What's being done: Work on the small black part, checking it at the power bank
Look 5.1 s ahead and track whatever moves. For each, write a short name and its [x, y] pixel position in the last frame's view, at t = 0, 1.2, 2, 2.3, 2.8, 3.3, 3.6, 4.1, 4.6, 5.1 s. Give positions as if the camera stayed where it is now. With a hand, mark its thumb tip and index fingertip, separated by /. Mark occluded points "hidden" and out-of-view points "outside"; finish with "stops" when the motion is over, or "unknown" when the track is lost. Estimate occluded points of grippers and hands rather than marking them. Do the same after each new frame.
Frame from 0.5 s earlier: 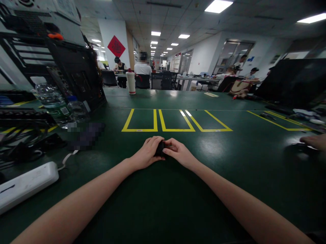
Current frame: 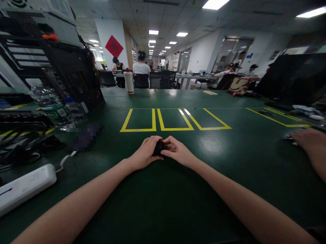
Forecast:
right hand: [163, 153]/[162, 145] [163, 148]/[162, 143] stops

